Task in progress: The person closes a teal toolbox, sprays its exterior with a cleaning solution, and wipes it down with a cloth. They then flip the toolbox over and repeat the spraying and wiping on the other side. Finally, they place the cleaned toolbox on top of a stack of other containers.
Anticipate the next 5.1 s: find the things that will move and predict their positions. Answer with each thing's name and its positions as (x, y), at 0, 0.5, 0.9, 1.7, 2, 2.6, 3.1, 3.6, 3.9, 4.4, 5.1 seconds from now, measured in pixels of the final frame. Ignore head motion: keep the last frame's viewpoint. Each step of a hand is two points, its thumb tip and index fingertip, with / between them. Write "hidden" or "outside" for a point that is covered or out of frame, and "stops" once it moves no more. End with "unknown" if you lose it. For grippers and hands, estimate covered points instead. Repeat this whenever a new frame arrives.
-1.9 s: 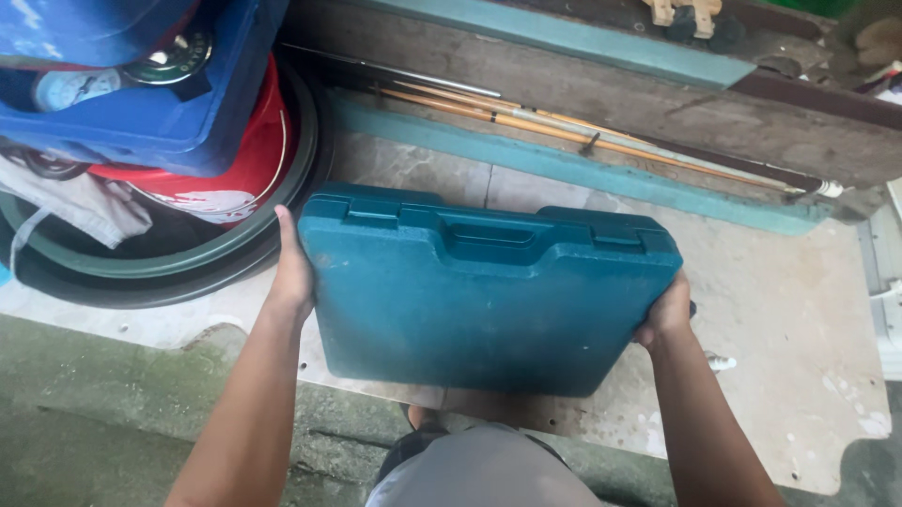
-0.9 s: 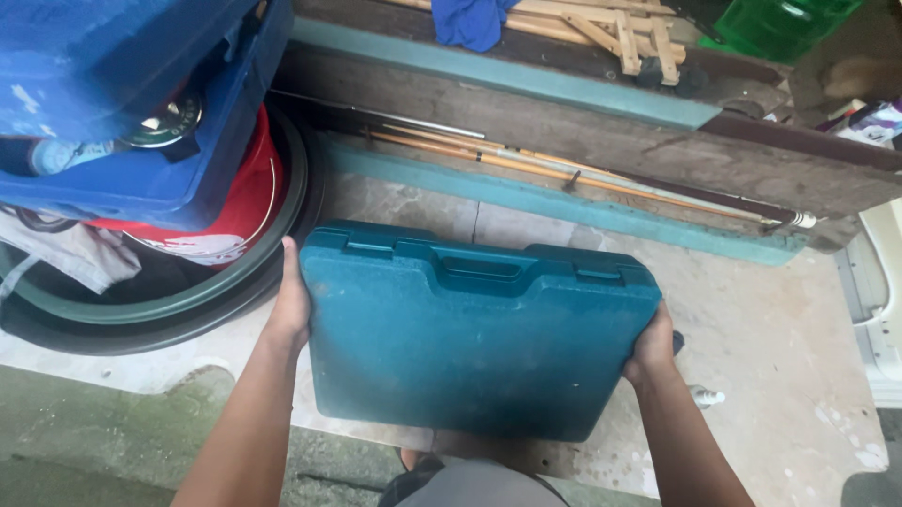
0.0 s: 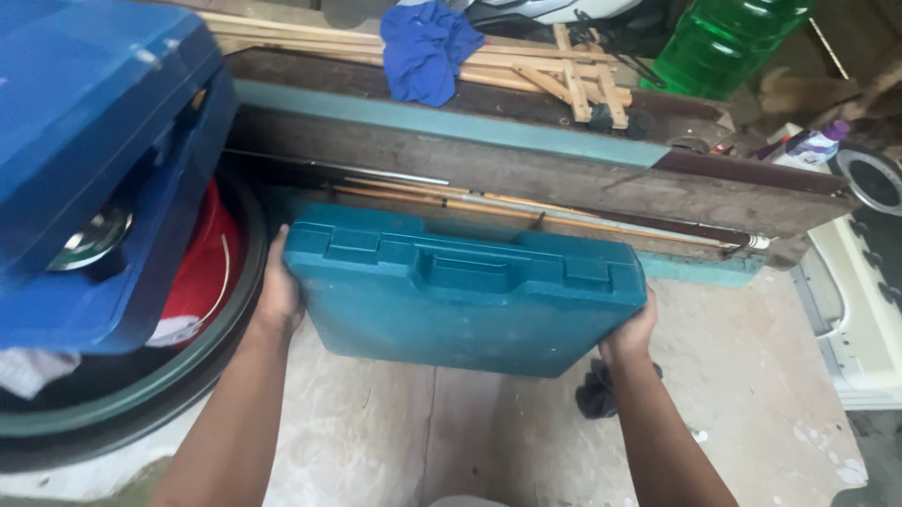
teal Procut toolbox: (458, 293) (437, 248) (439, 247) (440, 237) (436, 236) (382, 208) stops
blue tool case with white label: (92, 169) (92, 169) (92, 169) (92, 169) (92, 169) (92, 169) (92, 169) (92, 169) outside outside (2, 199)
left hand: (284, 228)/(322, 228) (284, 183)/(323, 180) (283, 202)/(311, 199) (265, 202)/(301, 206) (256, 200)/(279, 216) (215, 294)/(223, 283) outside outside outside outside outside
right hand: (643, 281)/(617, 265) (640, 251)/(606, 236) (632, 258)/(604, 252) (607, 245)/(572, 246) (600, 247)/(565, 247) (569, 183)/(570, 173) (272, 156)/(270, 140) (75, 68)/(141, 87) (37, 46)/(28, 71) (64, 50)/(33, 54) (252, 67)/(196, 73)

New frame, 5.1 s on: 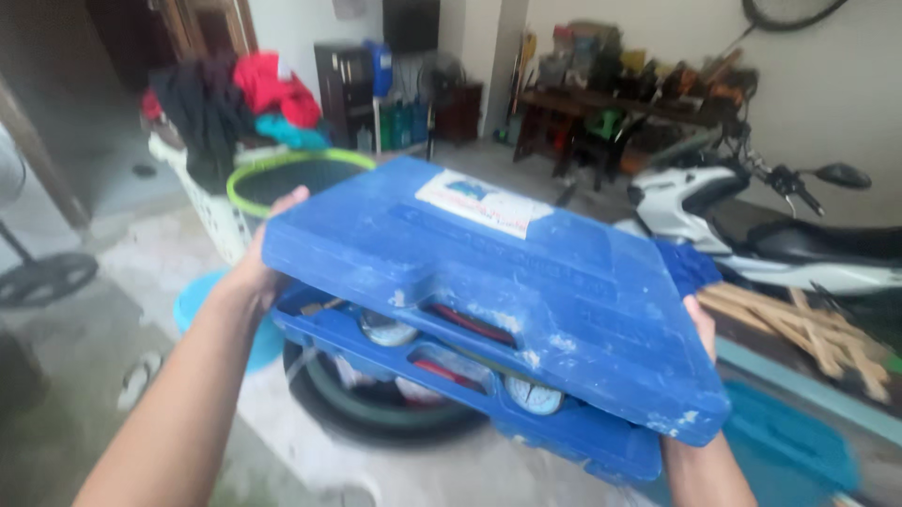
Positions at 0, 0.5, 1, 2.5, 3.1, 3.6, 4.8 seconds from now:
teal Procut toolbox: (782, 444) (782, 444) (782, 444) (782, 444) (782, 444) (782, 444) (733, 393)
blue tool case with white label: (486, 303) outside outside outside outside outside outside
left hand: (302, 187)/(351, 207) (356, 471)/(414, 468) outside outside outside outside (551, 362)/(543, 372)
right hand: (689, 301)/(639, 288) outside outside outside outside outside (697, 410)/(706, 391)

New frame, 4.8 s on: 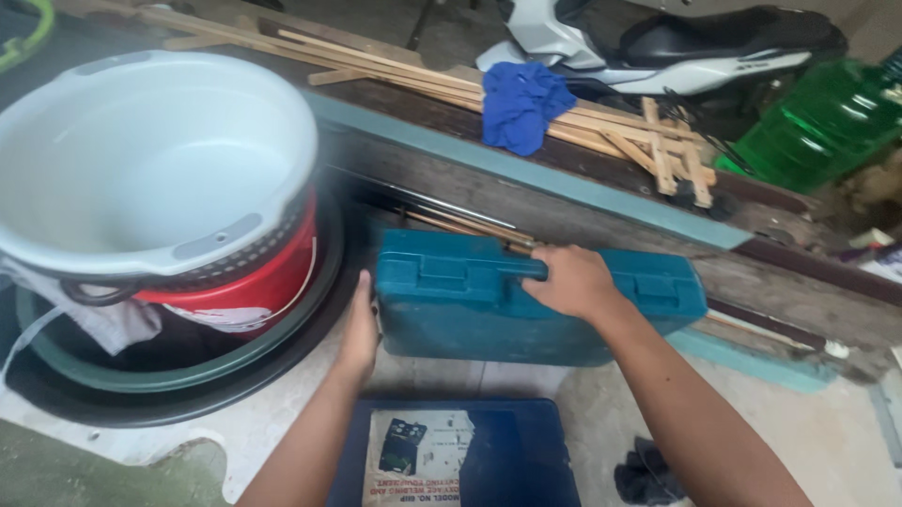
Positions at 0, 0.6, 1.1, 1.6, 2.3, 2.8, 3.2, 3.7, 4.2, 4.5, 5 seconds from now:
teal Procut toolbox: (524, 303) (532, 309) (537, 367) (534, 417) (533, 447) (550, 416) (401, 381) (93, 345) (39, 237) (12, 203) outside
left hand: (363, 279)/(371, 281) (396, 227)/(423, 244) (379, 312)/(391, 318) (388, 347)/(404, 355) (372, 364)/(397, 371) (275, 397)/(325, 386) outside outside outside outside outside
right hand: (522, 285)/(534, 256) (689, 257)/(666, 273) (669, 331)/(641, 343) (663, 379)/(640, 382) (709, 442)/(674, 439) (779, 373)/(743, 369) (681, 272)/(637, 272) (413, 212)/(373, 229) (328, 150)/(297, 163) (304, 123)/(276, 132) (278, 133)/(259, 141)

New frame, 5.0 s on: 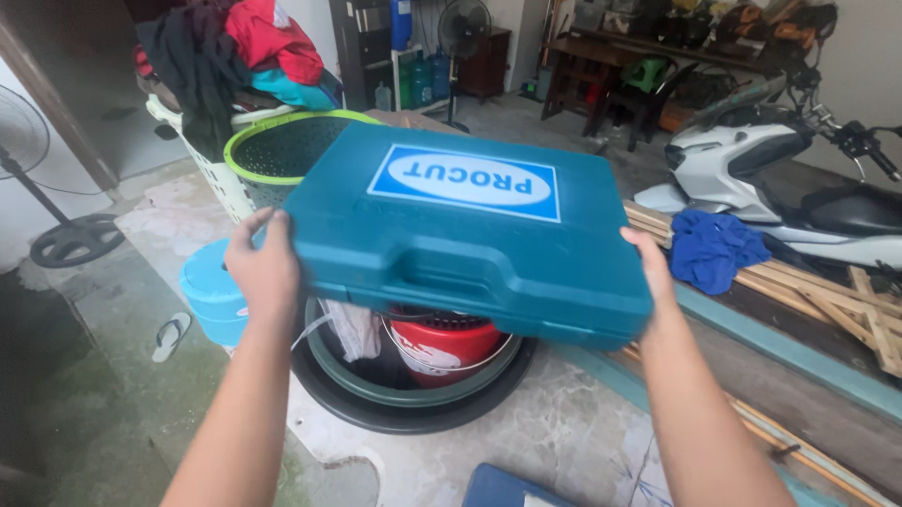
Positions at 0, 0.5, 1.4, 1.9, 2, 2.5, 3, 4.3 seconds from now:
teal Procut toolbox: (458, 225) (443, 203) (447, 214) stops
left hand: (280, 216)/(271, 213) (265, 155)/(253, 181) (369, 358)/(343, 339) outside outside outside outside outside
right hand: (627, 233)/(600, 235) (604, 233)/(591, 231) (713, 406)/(702, 391) outside outside outside outside outside

